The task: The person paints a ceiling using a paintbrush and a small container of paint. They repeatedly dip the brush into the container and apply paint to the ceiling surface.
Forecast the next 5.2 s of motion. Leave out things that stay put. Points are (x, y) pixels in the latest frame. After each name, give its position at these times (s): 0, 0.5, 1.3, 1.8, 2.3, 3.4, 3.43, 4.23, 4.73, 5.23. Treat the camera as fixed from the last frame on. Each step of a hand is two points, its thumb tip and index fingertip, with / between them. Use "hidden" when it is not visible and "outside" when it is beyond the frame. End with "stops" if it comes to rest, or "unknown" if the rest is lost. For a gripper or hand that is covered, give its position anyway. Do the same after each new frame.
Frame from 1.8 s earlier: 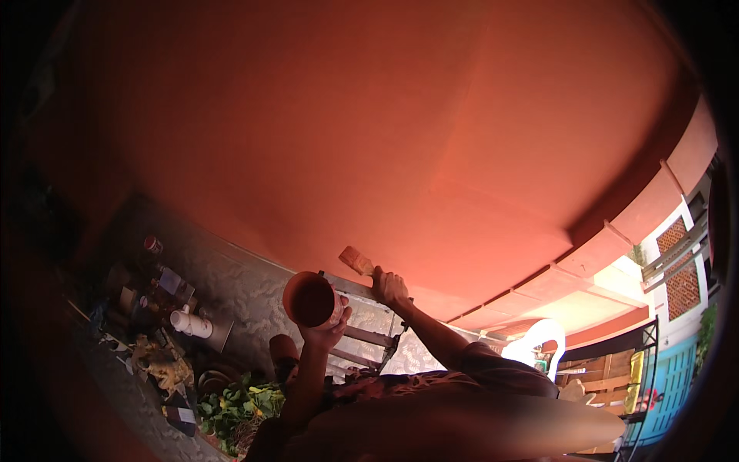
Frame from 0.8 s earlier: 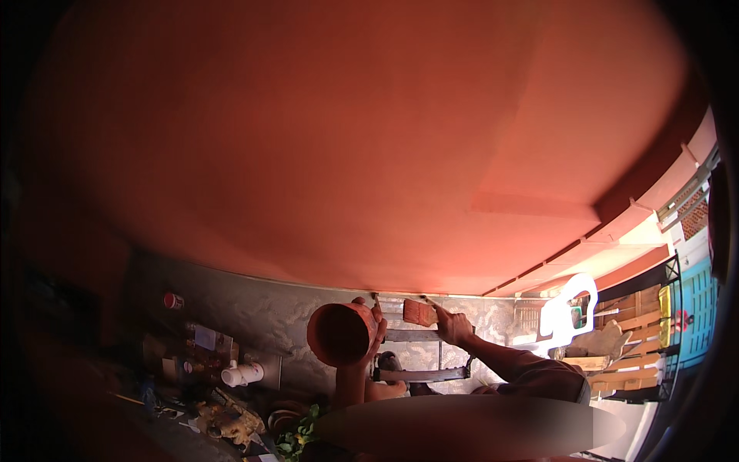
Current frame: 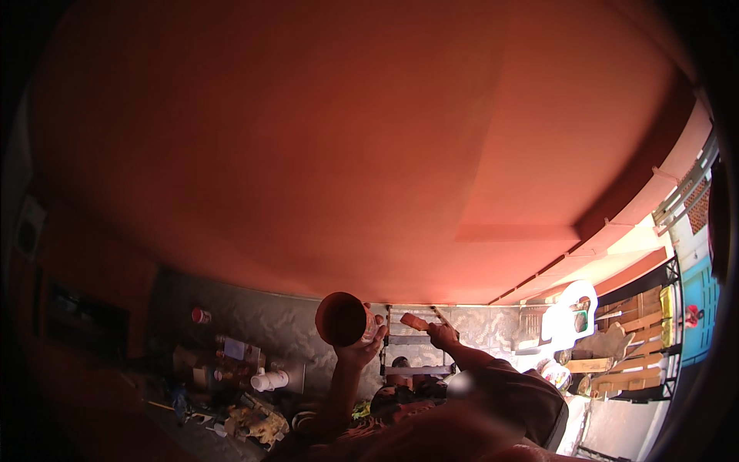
small paint container: (344, 320) (350, 295) (407, 244) (424, 248) (437, 260) (433, 273) (433, 271) (438, 260) (447, 254) (438, 254)
paintbrush: (419, 323) (419, 318) (507, 230) (532, 205) (471, 222) (449, 252) (452, 248) (449, 237) (470, 212) (474, 222)
left hand: (333, 318)/(366, 304) (340, 292)/(375, 276) (389, 249)/(423, 242) (395, 249)/(434, 245) (399, 253)/(433, 244) (400, 252)/(434, 241) (400, 251)/(434, 240) (415, 244)/(438, 250) (409, 245)/(439, 241) (404, 245)/(435, 239)
right hand: (429, 334)/(431, 331) (423, 330)/(428, 328) (525, 241)/(504, 243) (528, 222)/(515, 213) (476, 216)/(475, 200) (432, 261)/(439, 258) (435, 257)/(441, 254) (438, 250)/(434, 226) (453, 223)/(457, 215) (480, 201)/(484, 211)

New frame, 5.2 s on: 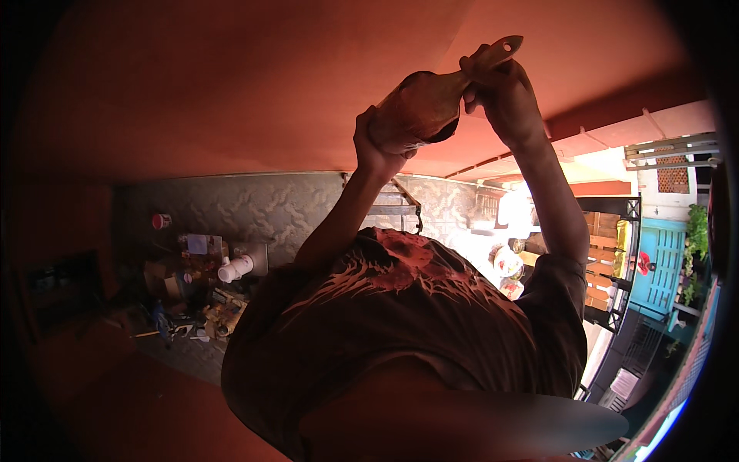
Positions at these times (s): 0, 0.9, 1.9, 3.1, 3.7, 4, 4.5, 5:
small paint container: (404, 118) (422, 110) (387, 80) (353, 79) (353, 89) (353, 95) (364, 91) (367, 88)
paintbrush: (455, 83) (458, 68) outside hidden hidden hidden hidden hidden
left hand: (365, 106)/(400, 101) (375, 104)/(404, 102) (345, 86)/(377, 75) (318, 84)/(355, 71) (314, 88)/(347, 75) (328, 98)/(340, 85) (326, 86)/(360, 73) (335, 85)/(370, 74)
right hand: (464, 61)/(467, 73) (441, 72)/(455, 62) outside unknown

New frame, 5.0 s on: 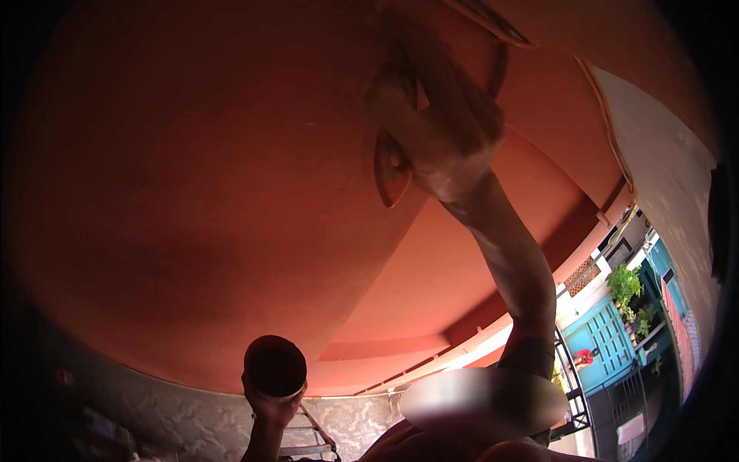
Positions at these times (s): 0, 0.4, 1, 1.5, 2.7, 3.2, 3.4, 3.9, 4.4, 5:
small paint container: (275, 368) (274, 370) (275, 370) (265, 376) (269, 382) (259, 381) (256, 382) (242, 400) (231, 401) (228, 397)
paintbrush: (395, 121) (399, 124) (482, 117) (499, 161) (482, 182) (382, 265) (404, 251) (357, 167) (368, 44) (494, 92)
left hand: (246, 363)/(277, 355) (243, 364)/(272, 353) (239, 364)/(269, 353) (242, 371)/(267, 360) (246, 381)/(272, 369) (228, 381)/(261, 367) (228, 384)/(261, 373) (222, 403)/(247, 388) (207, 402)/(241, 388) (214, 403)/(241, 388)
right hand: (391, 97)/(388, 89) (383, 117)/(389, 115) (473, 119)/(474, 110) (491, 201)/(502, 191) (477, 217)/(491, 204) (388, 290)/(393, 293) (402, 259)/(403, 259) (355, 208)/(342, 207) (372, 22)/(360, 23) (494, 92)/(490, 95)

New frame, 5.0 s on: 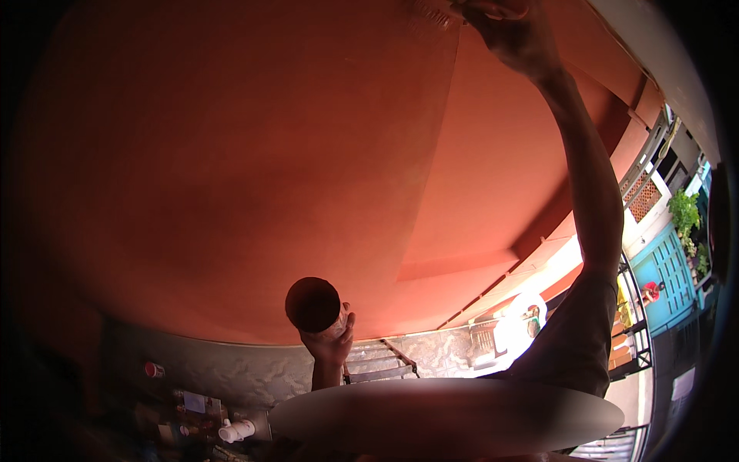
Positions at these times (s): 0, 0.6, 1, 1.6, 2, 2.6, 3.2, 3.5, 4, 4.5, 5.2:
small paint container: (316, 307) (336, 301) (334, 308) (330, 310) (328, 313) (323, 309) (301, 327) (300, 320) (294, 325) stops
paintbrush: (458, 9) (439, 145) (458, 82) (433, 182) (418, 231) (396, 152) (367, 94) (368, 190) (348, 110) (377, 84) (418, 51)
left hand: (303, 315)/(328, 297) (320, 309)/(349, 292) (320, 316)/(350, 295) (325, 318)/(352, 298) (322, 317)/(348, 300) (313, 319)/(340, 300) (300, 326)/(323, 304) (291, 328)/(315, 310) (287, 333)/(307, 310) stops
right hand: (459, 9)/(456, 12) (442, 153)/(444, 152) (458, 101)/(458, 98) (495, 45)/(501, 41) (426, 215)/(423, 216) (394, 168)/(399, 174) (373, 78)/(390, 75) (375, 187)/(372, 190) (351, 127)/(346, 131) (362, 22)/(377, 29) (423, 56)/(420, 51)

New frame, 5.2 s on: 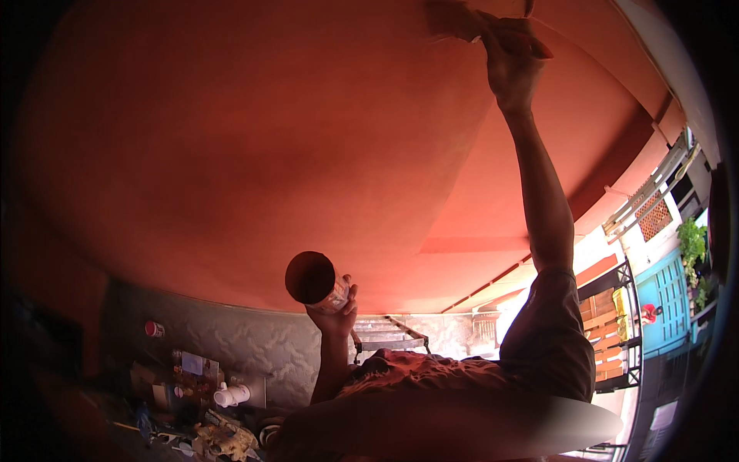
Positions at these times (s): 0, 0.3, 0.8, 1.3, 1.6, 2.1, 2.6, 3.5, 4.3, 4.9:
small paint container: (316, 282) (313, 281) (320, 281) (330, 279) (334, 278) (341, 283) (342, 282) (336, 280) (330, 289) (328, 285)
paintbrush: (479, 28) (473, 33) (425, 107) (520, 45) (465, 134) (496, 104) (465, 170) (504, 96) (454, 113) (430, 192)
left hand: (306, 289)/(330, 267) (302, 288)/(327, 268) (309, 287)/(336, 267) (321, 287)/(348, 270) (325, 284)/(354, 269) (337, 290)/(364, 270) (336, 288)/(363, 270) (331, 288)/(358, 268) (325, 298)/(350, 277) (319, 293)/(345, 276)
right hand: (482, 33)/(481, 28) (476, 36)/(480, 35) (426, 129)/(429, 131) (509, 52)/(506, 45) (458, 160)/(467, 160) (494, 105)/(495, 106) (462, 183)/(465, 182) (503, 106)/(504, 103) (455, 120)/(448, 112) (434, 190)/(430, 191)

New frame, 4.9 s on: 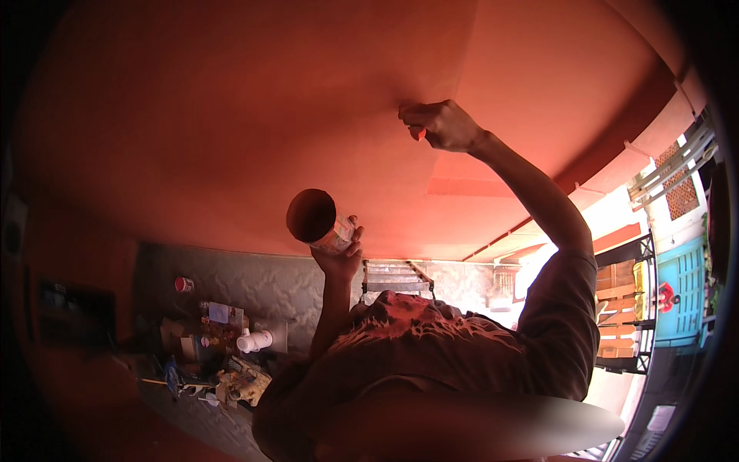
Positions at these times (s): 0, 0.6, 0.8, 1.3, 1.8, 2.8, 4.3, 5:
small paint container: (319, 221) (326, 225) (321, 230) (320, 226) (328, 222) (379, 226) (392, 213) (397, 220)
paintbrush: (416, 126) (391, 109) (393, 74) (426, 67) (448, 59) (379, 205) (389, 187) (417, 204)
left hand: (310, 228)/(335, 212) (314, 231)/(340, 215) (312, 235)/(335, 217) (309, 232)/(332, 217) (317, 229)/(339, 211) (341, 211)/(375, 193) (359, 203)/(388, 195) (364, 207)/(392, 204)
right hand: (420, 125)/(415, 125) (395, 119)/(389, 120) (398, 79)/(394, 79) (430, 71)/(431, 66) (447, 61)/(453, 60) (364, 218)/(369, 208) (386, 193)/(379, 181) (440, 197)/(417, 214)

